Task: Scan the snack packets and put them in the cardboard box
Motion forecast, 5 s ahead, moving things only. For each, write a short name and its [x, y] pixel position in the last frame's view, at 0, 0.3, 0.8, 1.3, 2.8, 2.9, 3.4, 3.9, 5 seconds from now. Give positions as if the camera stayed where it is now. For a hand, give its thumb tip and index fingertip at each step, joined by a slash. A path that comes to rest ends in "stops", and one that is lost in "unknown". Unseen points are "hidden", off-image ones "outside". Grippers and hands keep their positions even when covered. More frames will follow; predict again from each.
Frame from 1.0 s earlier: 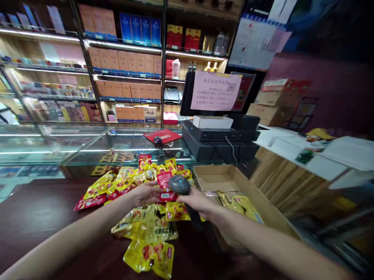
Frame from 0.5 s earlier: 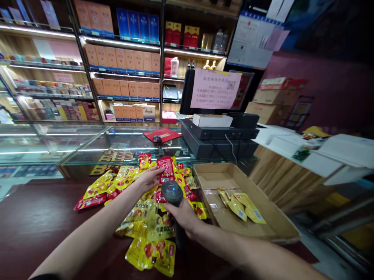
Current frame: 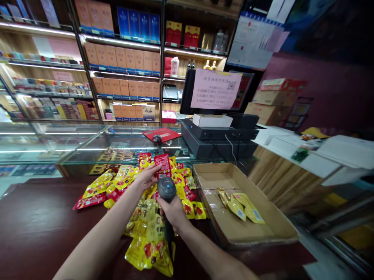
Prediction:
handheld barcode scanner: [167, 199] [167, 199] [166, 196] [167, 193] [188, 188] [176, 193] [161, 197] [173, 188] [180, 198]
red snack packet: [162, 166] [162, 165] [161, 165] [161, 165] [238, 197] stops
yellow snack packet: hidden hidden hidden hidden hidden [149, 189] [147, 189] [156, 173] [175, 164]
left hand: [163, 166]/[160, 165] [162, 167]/[160, 165] [162, 166]/[159, 165] [161, 167]/[159, 167] [167, 172]/[166, 165] [152, 176]/[151, 170] [144, 194]/[142, 187] [157, 180]/[150, 179] [178, 168]/[173, 166]
right hand: [158, 197]/[161, 203] [157, 197]/[160, 203] [155, 193]/[159, 198] [158, 190]/[159, 192] [180, 182]/[179, 177] [167, 187]/[167, 182] [150, 194]/[153, 192] [163, 182]/[164, 177] [169, 193]/[172, 197]

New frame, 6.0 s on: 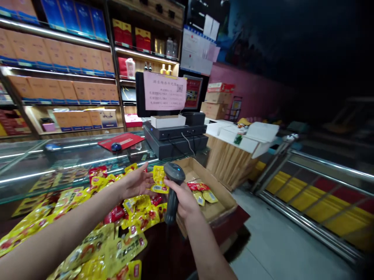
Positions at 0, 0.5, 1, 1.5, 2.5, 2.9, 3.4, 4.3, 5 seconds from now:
handheld barcode scanner: [174, 187] [227, 186] [167, 188] [124, 208] [144, 203] [140, 207] [140, 209] [143, 205] [197, 189]
yellow snack packet: [160, 179] [211, 190] stops
red snack packet: hidden hidden [117, 210] [117, 210] [128, 193] [133, 173] [136, 174] hidden [181, 177]
left hand: [150, 162]/[155, 176] [198, 159]/[201, 171] [139, 164]/[146, 173] [93, 194]/[103, 202] [127, 190]/[128, 196] [135, 175]/[131, 177] [138, 176]/[134, 178] unknown
right hand: [165, 180]/[166, 176] [221, 176]/[220, 174] [159, 182]/[159, 178] [110, 205]/[114, 201] [131, 199]/[134, 195] [128, 209]/[131, 211] [130, 213]/[132, 212] [133, 205]/[135, 202] [188, 180]/[187, 174]

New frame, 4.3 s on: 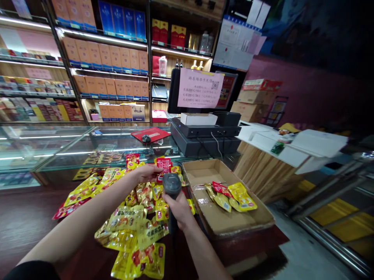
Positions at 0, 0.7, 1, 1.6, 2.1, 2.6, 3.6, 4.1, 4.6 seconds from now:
handheld barcode scanner: [172, 195] [231, 192] [240, 196] [182, 194] [176, 194] [171, 183] [157, 203] [158, 202] [180, 190]
red snack packet: hidden [211, 177] [227, 217] stops
small yellow snack packet: hidden hidden hidden hidden [164, 188] [158, 173] [155, 167] [156, 166] hidden
right hand: [163, 193]/[165, 190] [223, 181]/[220, 175] [231, 184]/[230, 180] [174, 186]/[175, 181] [166, 187]/[168, 182] [161, 178]/[163, 174] [144, 202]/[148, 205] [146, 201]/[150, 203] [170, 183]/[172, 178]

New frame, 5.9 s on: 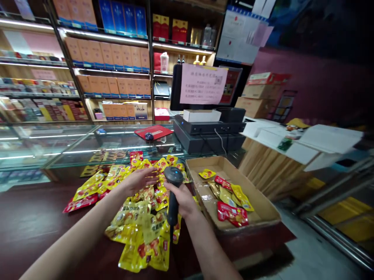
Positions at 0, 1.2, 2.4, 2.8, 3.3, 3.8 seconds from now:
handheld barcode scanner: [174, 191] [162, 202] [174, 194] [183, 191] [224, 181] [253, 186]
pale gold snack packet: [132, 212] [139, 189] [170, 170] [170, 174] [203, 173] [228, 190]
left hand: [155, 168]/[159, 170] [139, 196]/[142, 197] [169, 179]/[171, 178] [171, 177]/[172, 178] [199, 159]/[205, 168] [221, 152]/[225, 162]
right hand: [164, 183]/[165, 180] [151, 200]/[150, 196] [164, 191]/[168, 200] [171, 186]/[174, 181] [216, 172]/[214, 169] [244, 174]/[240, 171]

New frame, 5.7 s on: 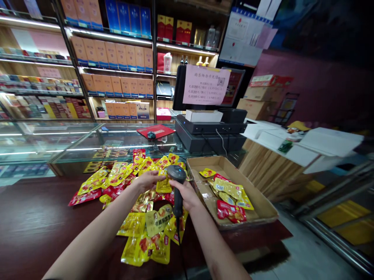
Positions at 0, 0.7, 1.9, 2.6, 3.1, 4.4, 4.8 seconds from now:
handheld barcode scanner: [177, 187] [177, 187] [235, 177] [198, 225] [186, 225] [172, 206] [177, 205]
small yellow snack packet: [164, 184] [164, 177] [214, 179] stops
yellow snack packet with red print: [176, 226] [176, 226] [176, 226] [176, 226] [166, 224] [168, 172] [167, 173]
left hand: [167, 177]/[164, 176] [168, 174]/[167, 170] [204, 147]/[212, 161] [171, 192]/[177, 207] [175, 217]/[176, 216] [168, 175]/[163, 171] [169, 177]/[165, 173]
right hand: [169, 181]/[169, 177] [167, 180]/[169, 185] [227, 166]/[226, 164] [189, 217]/[188, 208] [180, 217]/[179, 212] [162, 206]/[166, 207] [167, 204]/[169, 202]

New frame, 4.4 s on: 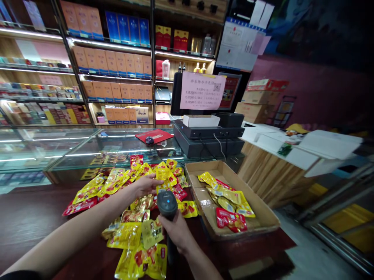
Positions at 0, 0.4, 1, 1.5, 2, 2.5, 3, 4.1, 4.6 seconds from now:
handheld barcode scanner: [168, 215] [173, 214] [234, 202] [231, 210] [185, 226] [184, 221] [175, 203] [172, 211] [213, 192]
yellow snack packet with red print: [165, 179] [164, 179] [209, 188] [213, 195] [218, 203] [218, 203] [218, 203] [218, 203] hidden
pale gold snack packet with dark lettering: [153, 233] [153, 233] [153, 233] [153, 233] [153, 233] [159, 225] [158, 195] [159, 179] [192, 182]
left hand: [165, 182]/[160, 178] [166, 184]/[161, 180] [200, 163]/[210, 178] [183, 165]/[193, 179] [141, 202]/[150, 208] [155, 237]/[159, 214] [158, 193]/[159, 192] [159, 181]/[159, 179] [192, 163]/[198, 173]
right hand: [157, 215]/[162, 216] [162, 213]/[166, 211] [227, 192]/[224, 187] [221, 200]/[217, 192] [175, 224]/[176, 217] [177, 213]/[176, 209] [164, 201]/[165, 196] [161, 208]/[164, 210] [203, 184]/[202, 179]

